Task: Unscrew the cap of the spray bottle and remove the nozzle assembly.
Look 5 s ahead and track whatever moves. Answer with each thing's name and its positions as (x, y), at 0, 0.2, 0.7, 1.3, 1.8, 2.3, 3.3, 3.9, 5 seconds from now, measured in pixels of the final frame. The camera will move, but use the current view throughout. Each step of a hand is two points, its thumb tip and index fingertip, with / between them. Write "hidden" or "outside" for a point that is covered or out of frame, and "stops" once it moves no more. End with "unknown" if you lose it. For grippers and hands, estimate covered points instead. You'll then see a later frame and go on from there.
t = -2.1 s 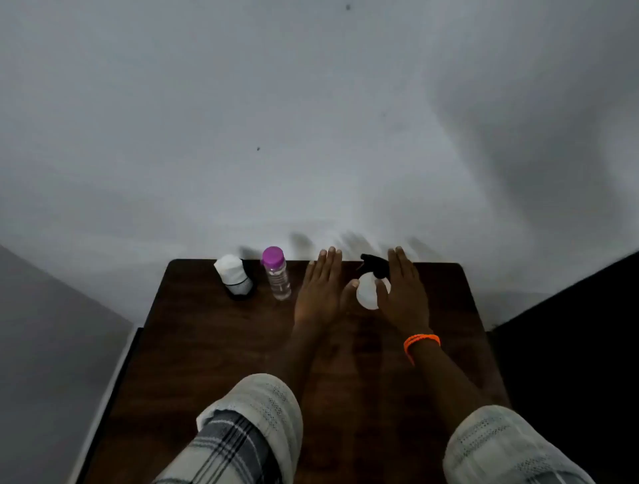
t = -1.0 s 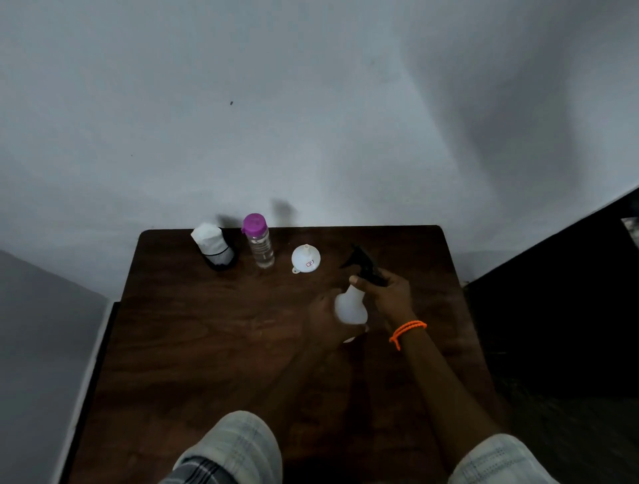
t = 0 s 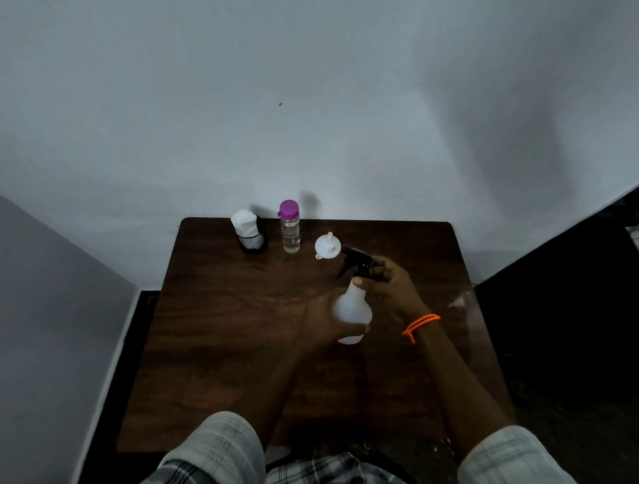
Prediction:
white spray bottle body: (352, 313) (350, 313) (353, 315) (349, 319) (348, 318) (352, 321) (332, 317) (328, 318) (318, 311)
black spray nozzle with tube: (360, 263) (355, 264) (358, 265) (355, 268) (357, 257) (402, 210) (426, 272) (423, 273) (372, 288)
left hand: (368, 329)/(352, 296) (364, 329)/(350, 296) (368, 331)/(351, 298) (364, 337)/(349, 306) (362, 337)/(350, 303) (365, 347)/(353, 301) (344, 344)/(328, 301) (335, 342)/(319, 301) (327, 328)/(313, 292)
right hand: (356, 284)/(363, 262) (361, 282)/(364, 261) (358, 285)/(361, 259) (349, 288)/(358, 260) (352, 278)/(358, 255) (387, 225)/(394, 224) (418, 267)/(421, 267) (417, 268)/(419, 267) (359, 291)/(372, 284)

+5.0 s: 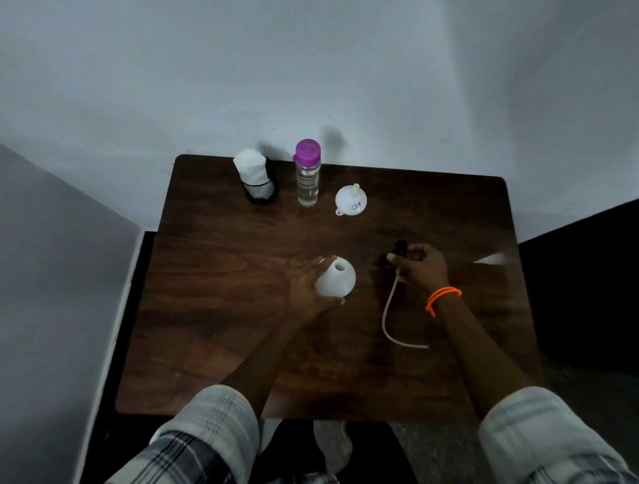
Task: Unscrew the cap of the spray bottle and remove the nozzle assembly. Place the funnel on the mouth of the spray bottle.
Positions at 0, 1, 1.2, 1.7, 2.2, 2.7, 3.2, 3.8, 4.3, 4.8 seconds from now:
black spray nozzle with tube: (400, 254) (373, 262) stops
white plastic funnel: (350, 200) (350, 200) (350, 200) (350, 198) (360, 194) (369, 227) (365, 240) (345, 258) (341, 264) (342, 265)
left hand: (347, 303)/(333, 259) (298, 270)/(294, 244) (321, 241)/(320, 225) (349, 209)/(340, 192) (344, 210)/(346, 190) (352, 220)/(356, 204) (339, 229)/(340, 213) (316, 259)/(317, 242) (310, 266)/(312, 254) (298, 223)/(291, 216)
right hand: (388, 260)/(405, 254) (368, 254)/(388, 254) (377, 230)/(384, 231) (358, 210)/(359, 192) (381, 203)/(377, 194) (394, 206)/(385, 223) (384, 238)/(384, 232) (363, 252)/(363, 246) (357, 254)/(358, 248) (356, 222)/(359, 222)

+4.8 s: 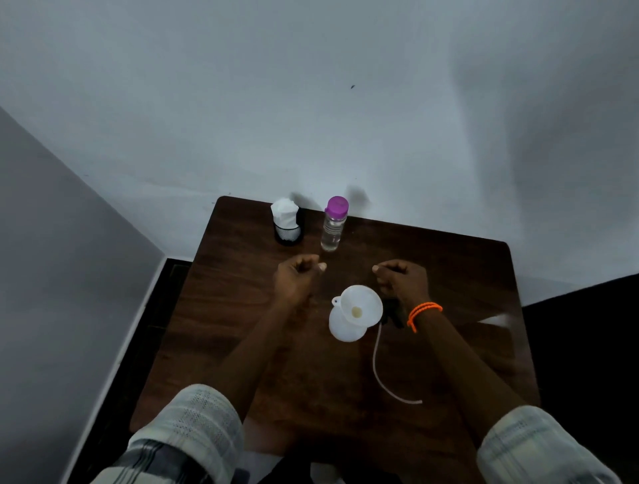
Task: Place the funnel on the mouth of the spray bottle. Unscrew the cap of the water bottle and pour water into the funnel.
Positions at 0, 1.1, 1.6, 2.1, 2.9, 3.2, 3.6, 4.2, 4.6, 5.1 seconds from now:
clear water bottle: (332, 232) (360, 226) (395, 225) (400, 248) (396, 261) (399, 267) (412, 275) (430, 290) (430, 298) (420, 292)
purple bottle cap: (336, 207) (347, 183) (386, 165) (400, 179) (394, 204) (398, 208) (418, 218) (439, 235) (440, 241) (420, 238)
left hand: (325, 266)/(318, 259) (366, 202)/(353, 200) (374, 174)/(377, 152) (393, 200)/(395, 178) (405, 206)/(393, 167) (415, 227)/(409, 174) (440, 242)/(438, 190) (451, 262)/(454, 219) (478, 259)/(461, 225) (466, 252)/(429, 230)
right hand: (375, 270)/(378, 270) (351, 227)/(359, 213) (392, 225)/(389, 205) (397, 250)/(391, 230) (385, 269)/(390, 247) (389, 276)/(394, 252) (406, 286)/(411, 262) (430, 311)/(432, 285) (429, 318)/(433, 295) (412, 311)/(420, 287)

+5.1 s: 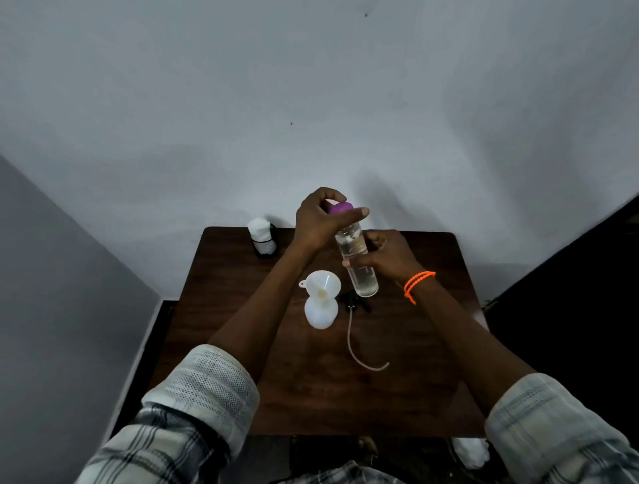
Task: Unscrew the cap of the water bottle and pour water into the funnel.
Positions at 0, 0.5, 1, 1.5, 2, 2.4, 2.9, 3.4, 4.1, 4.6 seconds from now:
clear water bottle: (356, 257) (355, 251) (364, 262) (366, 278) (370, 283) (371, 285) (372, 285) (372, 281) (377, 277) (378, 276)
purple bottle cap: (340, 211) (334, 196) (294, 242) hidden hidden hidden hidden hidden hidden hidden
left hand: (365, 210)/(344, 204) (351, 201)/(338, 189) (292, 229)/(300, 237) (303, 268)/(289, 287) (305, 284)/(301, 296) stops
right hand: (345, 265)/(350, 249) (345, 262)/(351, 247) (357, 276)/(361, 259) (360, 293)/(359, 268) (363, 300)/(364, 272) (361, 301)/(362, 278) (360, 299)/(364, 279) (354, 290)/(364, 272) (369, 293)/(370, 266) (369, 292)/(370, 263)

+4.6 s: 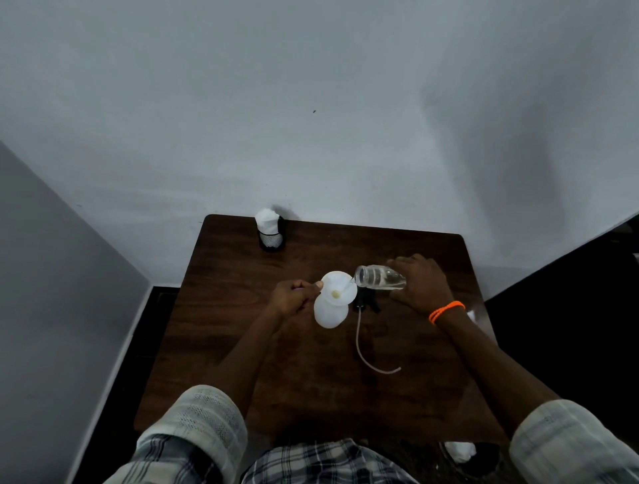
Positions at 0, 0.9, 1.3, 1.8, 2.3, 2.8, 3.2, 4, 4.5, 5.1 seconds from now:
clear water bottle: (398, 279) (398, 276) (399, 275) (399, 275) (400, 271) (401, 269) (402, 266) stops
right hand: (389, 296)/(390, 266) (387, 298)/(389, 268) (392, 299)/(391, 268) (391, 299)/(390, 268) (396, 294)/(391, 264) (394, 292)/(391, 262) (398, 289)/(392, 259) (399, 288)/(392, 258) stops

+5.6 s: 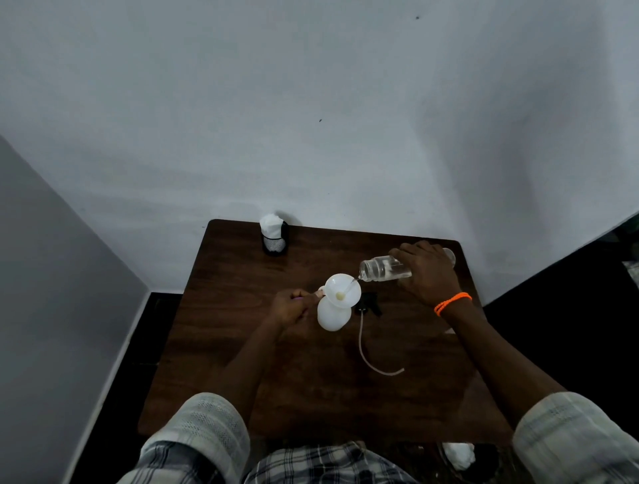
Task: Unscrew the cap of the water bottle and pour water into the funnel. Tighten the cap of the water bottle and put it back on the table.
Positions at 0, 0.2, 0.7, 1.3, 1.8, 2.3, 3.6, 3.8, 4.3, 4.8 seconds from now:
clear water bottle: (406, 265) (406, 266) (406, 266) (406, 265) (405, 263) (404, 262) (388, 249) (377, 244) (370, 242) (371, 248)
purple bottle cap: (298, 298) (297, 300) (295, 301) (293, 302) (294, 299) (294, 298) (297, 240) (334, 207) (358, 199) (361, 203)
left hand: (321, 294)/(312, 307) (320, 295)/(310, 308) (318, 297)/(309, 309) (318, 298)/(309, 309) (317, 294)/(309, 306) (316, 294)/(310, 305) (313, 236)/(298, 235) (350, 212)/(331, 196) (371, 211)/(363, 185) (366, 216)/(376, 198)
right hand: (403, 284)/(396, 259) (403, 285)/(395, 258) (404, 286)/(397, 260) (402, 282)/(396, 258) (398, 281)/(394, 256) (398, 278)/(394, 255) (383, 264)/(387, 244) (369, 257)/(377, 232) (359, 251)/(367, 229) (360, 254)/(370, 241)

